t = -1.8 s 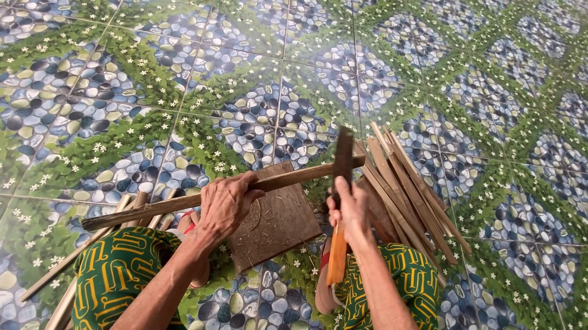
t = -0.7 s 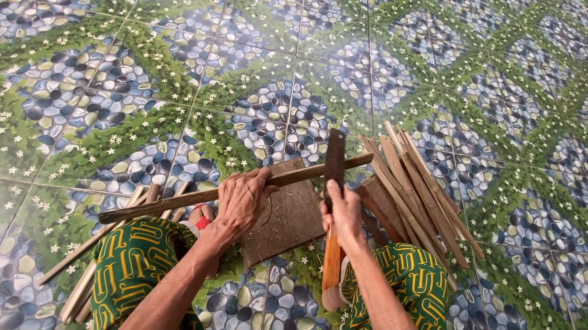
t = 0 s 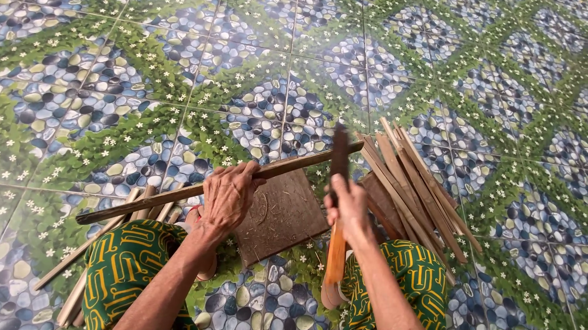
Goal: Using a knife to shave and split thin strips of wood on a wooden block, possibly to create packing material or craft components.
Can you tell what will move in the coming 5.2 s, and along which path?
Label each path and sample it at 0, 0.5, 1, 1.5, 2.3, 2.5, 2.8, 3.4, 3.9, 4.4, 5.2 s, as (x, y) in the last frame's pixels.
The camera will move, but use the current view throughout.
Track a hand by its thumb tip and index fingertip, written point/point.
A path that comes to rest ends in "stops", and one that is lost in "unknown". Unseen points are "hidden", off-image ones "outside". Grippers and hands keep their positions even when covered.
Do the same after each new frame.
knife with dark blade and orange handle: (338, 202) (341, 203) (325, 209) (356, 197) (312, 198) (304, 217) (295, 223) (309, 218) (328, 210) (323, 212) (354, 209)
left hand: (261, 177)/(256, 173) (261, 180)/(255, 177) (264, 183)/(258, 180) (264, 181)/(257, 179) (260, 185)/(255, 180) (263, 189)/(259, 181) (268, 190)/(258, 185) (264, 190)/(259, 185) stops
right hand: (337, 175)/(328, 188) (341, 177)/(333, 190) (315, 180)/(311, 195) (355, 172)/(347, 185) (304, 192)/(308, 179) (292, 202)/(294, 194) (287, 201)/(288, 188) (300, 193)/(296, 184) (321, 189)/(314, 187) (313, 187)/(313, 192) (346, 176)/(345, 191)

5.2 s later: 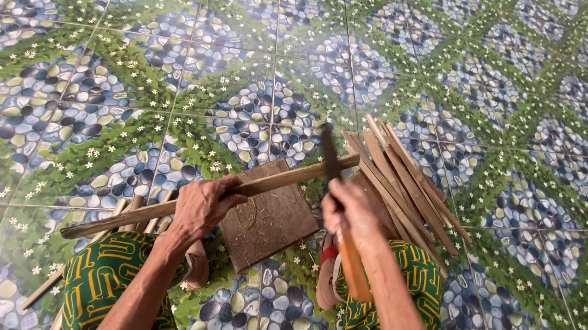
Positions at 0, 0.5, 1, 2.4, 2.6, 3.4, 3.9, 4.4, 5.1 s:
knife with dark blade and orange handle: (340, 210) (285, 232) (325, 210) (290, 226) (308, 215) (333, 205) (298, 220) (307, 215) (294, 222)
right hand: (331, 177)/(331, 192) (274, 209)/(273, 217) (318, 183)/(315, 191) (280, 200)/(276, 212) (301, 186)/(294, 199) (329, 178)/(320, 189) (286, 193)/(281, 209) (301, 187)/(294, 202) (284, 197)/(279, 211)

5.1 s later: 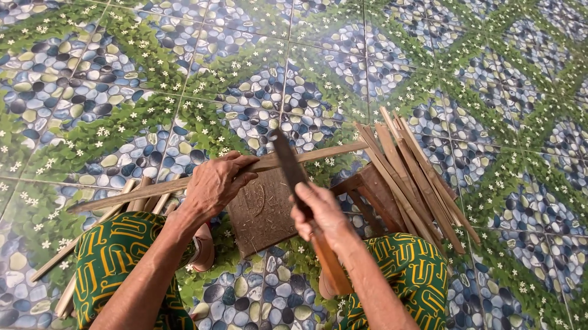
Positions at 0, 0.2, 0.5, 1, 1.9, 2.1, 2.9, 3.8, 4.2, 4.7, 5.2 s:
knife with dark blade and orange handle: (308, 211) (339, 200) (315, 209) (325, 206) (295, 217) (310, 206) (332, 199) (306, 210) (341, 198) (323, 200) (335, 195)
long flat wooden strip: (219, 177) (218, 178) (219, 182) (219, 180) (222, 183) (223, 183) (223, 183) (239, 178) (235, 178) (218, 183) (212, 182)
left hand: (255, 176)/(255, 166) (255, 171)/(259, 163) (256, 174)/(256, 169) (255, 172)/(256, 168) (259, 173)/(254, 177) (257, 174)/(253, 175) (258, 181)/(248, 183) (263, 182)/(248, 179) (256, 181)/(245, 175) stops
right hand: (300, 185)/(293, 199) (336, 170)/(329, 181) (309, 179)/(302, 192) (322, 176)/(315, 189) (284, 191)/(280, 204) (306, 178)/(299, 192) (331, 171)/(328, 178) (299, 183)/(292, 196) (339, 169)/(328, 172) (321, 172)/(318, 163) (334, 167)/(326, 178)

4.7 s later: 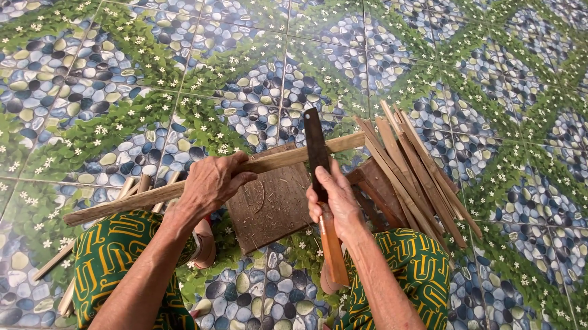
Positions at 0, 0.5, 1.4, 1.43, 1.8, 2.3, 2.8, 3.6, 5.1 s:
knife with dark blade and orange handle: (323, 195) (336, 190) (339, 190) (345, 189) (352, 186) (347, 186) (308, 203) (318, 194) (368, 181)
left hand: (254, 175)/(245, 167) (255, 173)/(242, 167) (253, 174)/(243, 169) (253, 174)/(243, 169) (250, 173)/(243, 172) (249, 172)/(240, 175) (250, 169)/(244, 168) stops
right hand: (321, 167)/(318, 159) (334, 163)/(327, 174) (336, 161)/(327, 174) (338, 160)/(330, 174) (351, 158)/(344, 171) (346, 159)/(338, 171) (302, 175)/(297, 189) (314, 167)/(307, 180) (382, 153)/(368, 163)

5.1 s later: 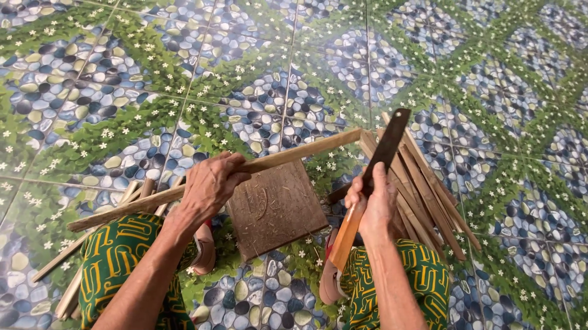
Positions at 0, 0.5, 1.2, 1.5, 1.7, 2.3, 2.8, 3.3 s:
knife with dark blade and orange handle: (367, 190) (297, 216) (315, 205) (297, 213) (316, 203) (307, 209) (344, 196) (342, 199)
left hand: (248, 174)/(243, 170) (256, 191)/(256, 172) (255, 189)/(255, 168) (260, 190)/(258, 170) (257, 187)/(254, 169) (253, 186)/(251, 168) (251, 190)/(250, 169) (251, 191)/(251, 170)
right hand: (381, 162)/(367, 172) (289, 190)/(282, 205) (311, 183)/(303, 194) (288, 189)/(281, 203) (312, 178)/(305, 192) (299, 181)/(294, 197) (344, 168)/(336, 180) (342, 171)/(335, 178)

